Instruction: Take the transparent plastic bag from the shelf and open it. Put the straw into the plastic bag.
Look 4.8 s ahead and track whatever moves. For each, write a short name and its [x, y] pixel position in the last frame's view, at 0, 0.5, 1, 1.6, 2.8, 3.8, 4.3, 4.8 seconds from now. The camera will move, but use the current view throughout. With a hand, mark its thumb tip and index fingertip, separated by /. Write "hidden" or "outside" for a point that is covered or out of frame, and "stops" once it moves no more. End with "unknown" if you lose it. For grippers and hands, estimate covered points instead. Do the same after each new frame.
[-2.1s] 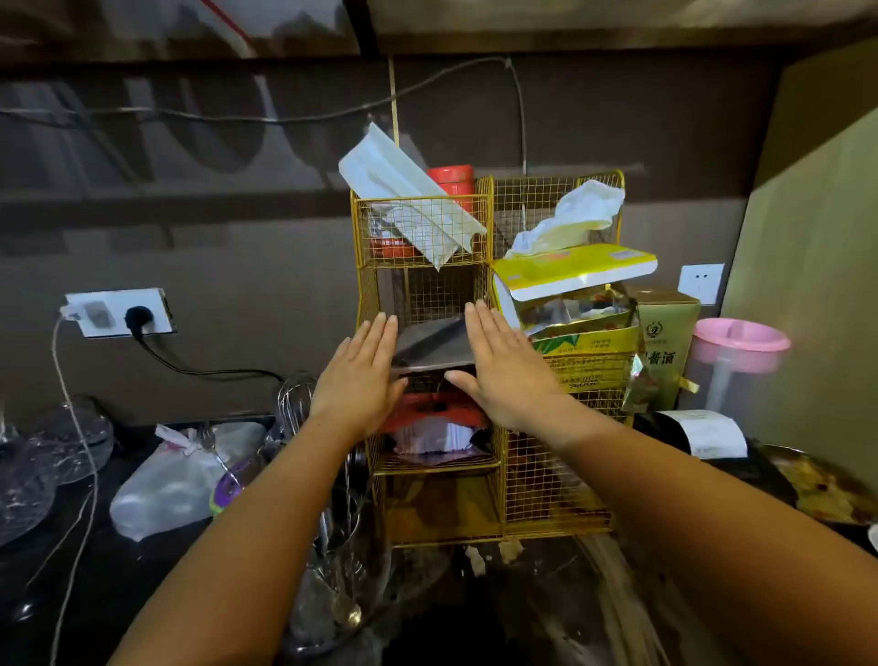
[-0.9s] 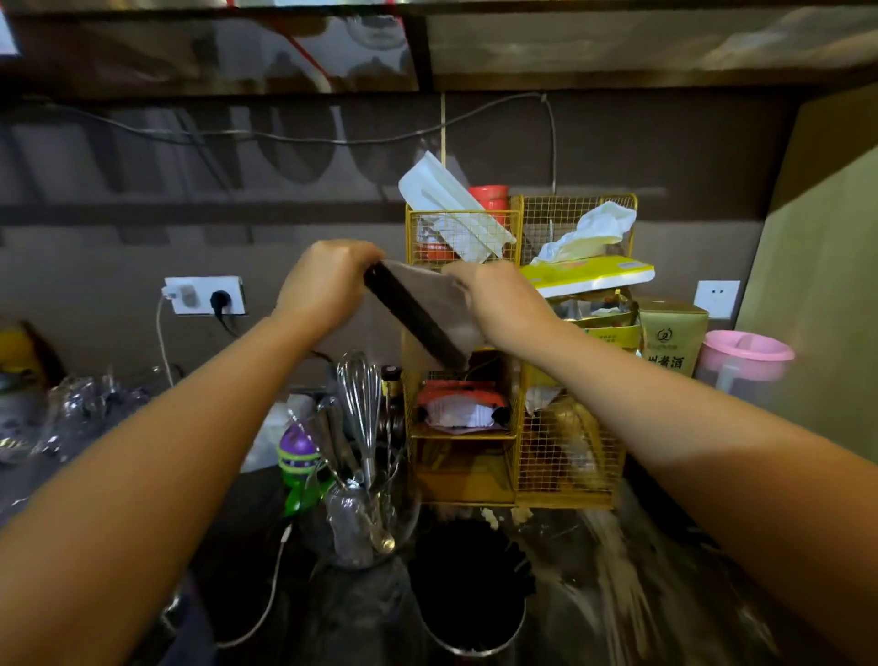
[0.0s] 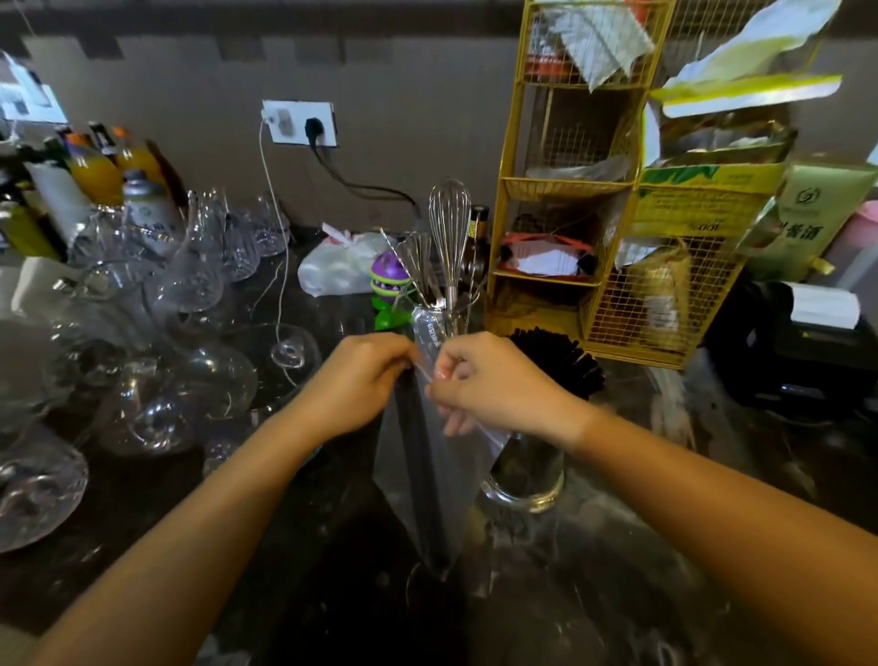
transparent plastic zip bag: [432, 460] [453, 486] [430, 504] [433, 503] [450, 473] [434, 425] [444, 457] [449, 383]
bunch of black straws: [421, 467] [434, 500] [424, 532] [425, 532] [446, 461] [441, 415] [437, 460] [434, 375]
left hand: [403, 363]/[423, 365] [434, 396]/[446, 367] [446, 414]/[448, 457] [451, 435]/[455, 467] [439, 408]/[435, 445] [391, 379]/[405, 369] [484, 402]/[503, 395] [422, 365]/[454, 368]
right hand: [423, 385]/[439, 390] [430, 431]/[455, 455] [410, 452]/[409, 481] [424, 458]/[431, 482] [455, 420]/[473, 436] [492, 425]/[472, 418] [460, 399]/[418, 401] [480, 390]/[446, 333]

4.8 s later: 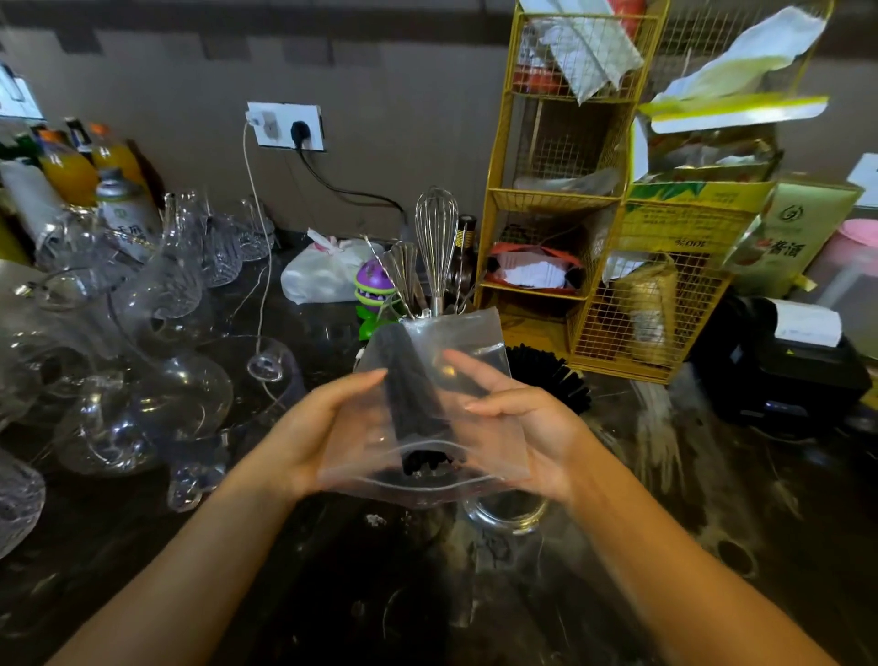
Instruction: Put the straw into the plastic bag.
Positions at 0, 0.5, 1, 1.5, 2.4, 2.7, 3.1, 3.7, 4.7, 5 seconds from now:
transparent plastic zip bag: [428, 408] [548, 244] [559, 271] [569, 246] [364, 160] [335, 326] [381, 483] [389, 500] [398, 497] [398, 497]
bunch of black straws: [413, 398] [524, 234] [528, 295] [520, 352] hidden hidden hidden hidden hidden hidden
left hand: [398, 392]/[434, 390] [521, 270]/[542, 236] [526, 301]/[545, 260] [526, 259]/[544, 245] [313, 156]/[325, 174] [289, 325]/[290, 330] [343, 475]/[336, 475] [372, 506]/[370, 465] [493, 348]/[468, 312] [503, 339]/[498, 345]
right hand: [460, 415]/[427, 352] [541, 280]/[534, 241] [553, 302]/[554, 268] [583, 257]/[583, 253] [432, 192]/[425, 221] [394, 326]/[401, 367] [420, 478]/[424, 469] [401, 522]/[418, 469] [507, 332]/[511, 265] [479, 370]/[476, 343]

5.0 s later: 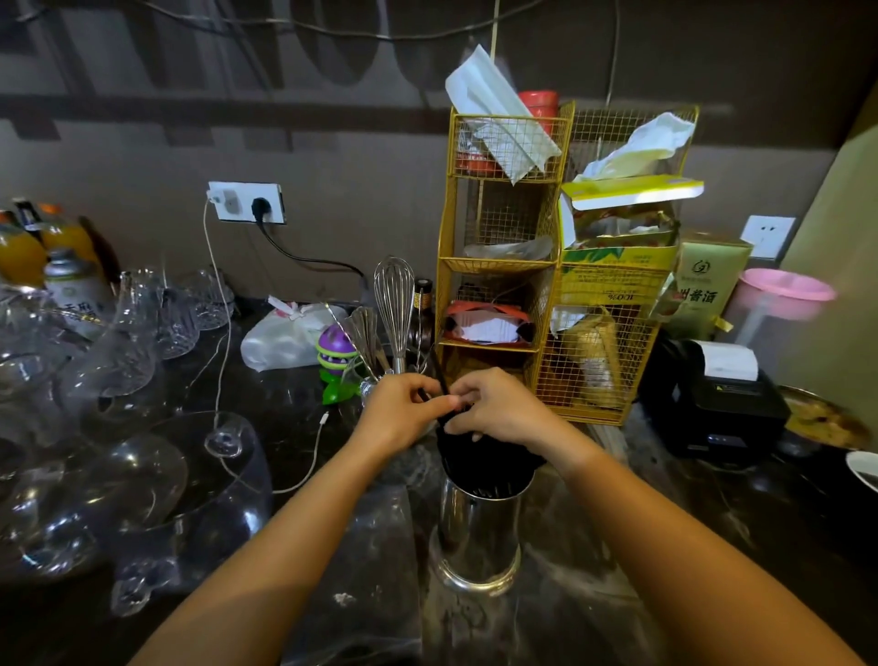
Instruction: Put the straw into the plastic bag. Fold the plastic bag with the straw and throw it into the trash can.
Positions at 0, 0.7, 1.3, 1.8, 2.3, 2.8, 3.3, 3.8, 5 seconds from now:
pair of black straws: [446, 393] [444, 344] [431, 309] [505, 320] [497, 384] [497, 430] [493, 433] hidden hidden
left hand: [460, 399]/[455, 405] [445, 318]/[448, 315] [366, 310]/[378, 304] [488, 364]/[507, 356] [502, 373]/[496, 378] [503, 425]/[490, 426] [501, 433]/[497, 415] [524, 460]/[520, 434] [523, 470]/[520, 451]
right hand: [439, 430]/[436, 404] [446, 372]/[452, 371] [524, 317]/[516, 312] [536, 226]/[532, 225] [493, 312]/[482, 311] [494, 394]/[480, 389] [501, 426]/[485, 400] [529, 442]/[517, 422] [512, 440]/[516, 435]

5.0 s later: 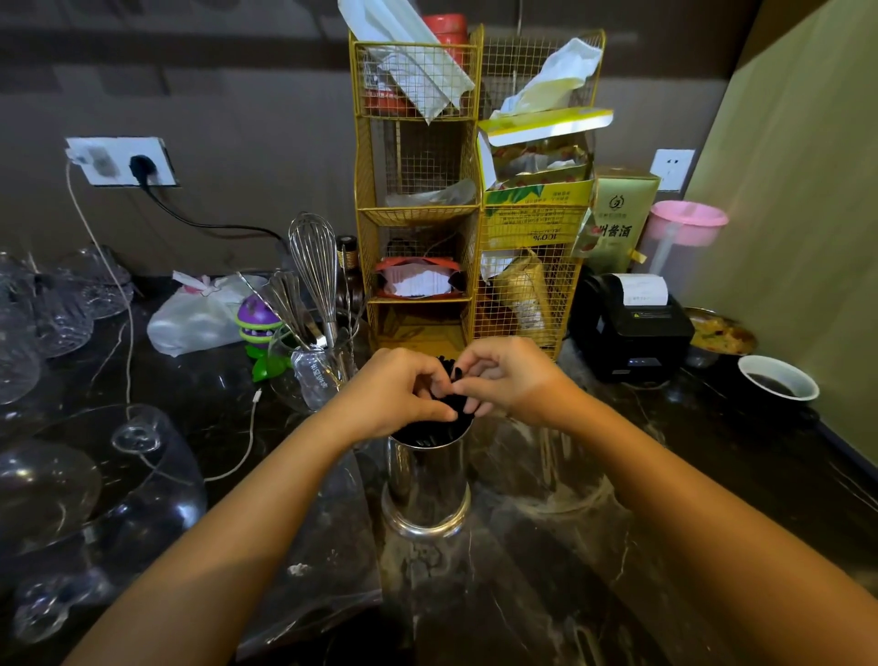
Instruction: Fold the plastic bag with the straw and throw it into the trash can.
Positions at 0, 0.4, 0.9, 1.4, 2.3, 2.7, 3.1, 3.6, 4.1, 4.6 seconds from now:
transparent plastic zip bag: [316, 542] [316, 542] [316, 542] [316, 542] [316, 542] [316, 542] [316, 542] [316, 542] [316, 542] [301, 529]
single black straw: [454, 389] [459, 340] [491, 223] [410, 244] [439, 378] hidden hidden hidden hidden hidden
left hand: [460, 414]/[456, 396] [468, 369]/[458, 371] [428, 275]/[433, 273] [363, 141]/[373, 131] [440, 369]/[442, 364] [440, 382]/[447, 369] [379, 347]/[377, 285] [269, 546]/[269, 455] [244, 625]/[245, 547] [246, 563]/[271, 565]
right hand: [447, 387]/[450, 381] [453, 295]/[459, 287] [560, 170]/[580, 154] [452, 335]/[453, 312] [428, 384]/[423, 357] [436, 392]/[432, 372] [377, 332]/[395, 265] [290, 528]/[286, 429] [382, 581]/[349, 520] [352, 548]/[347, 551]

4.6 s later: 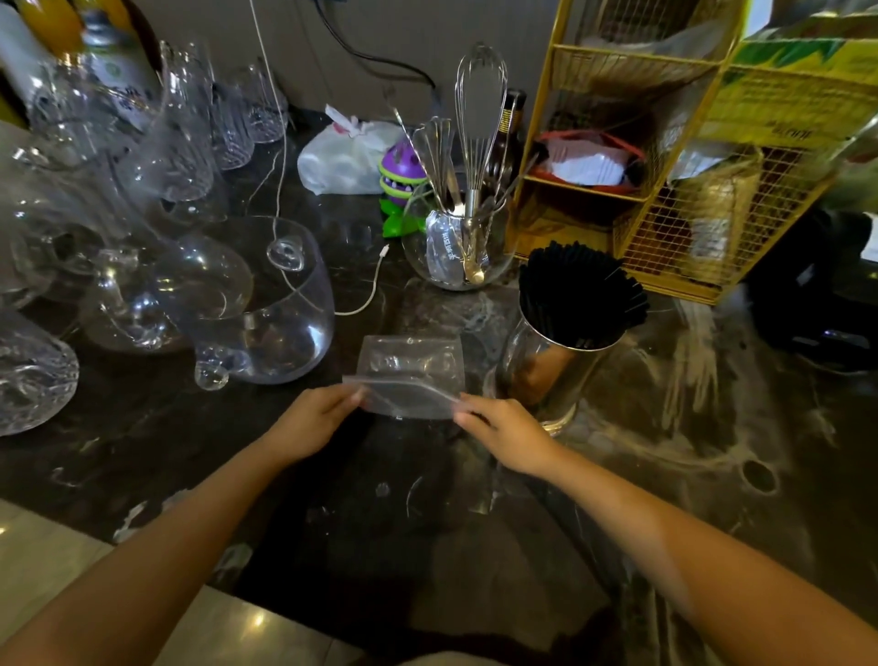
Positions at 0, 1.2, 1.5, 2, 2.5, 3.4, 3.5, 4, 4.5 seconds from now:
transparent plastic zip bag: [409, 382] [406, 412] [404, 402] [408, 395] [405, 403] [575, 514] [631, 563] outside outside
left hand: [360, 393]/[379, 402] [403, 444]/[403, 408] [390, 436]/[415, 401] [388, 392]/[395, 376] [394, 386]/[403, 375] [565, 515]/[579, 503] [628, 547]/[648, 542] outside outside
right hand: [452, 415]/[445, 415] [430, 433]/[430, 407] [440, 444]/[414, 399] [438, 387]/[432, 378] [429, 391]/[436, 371] [633, 536]/[628, 518] [705, 598]/[700, 571] outside outside

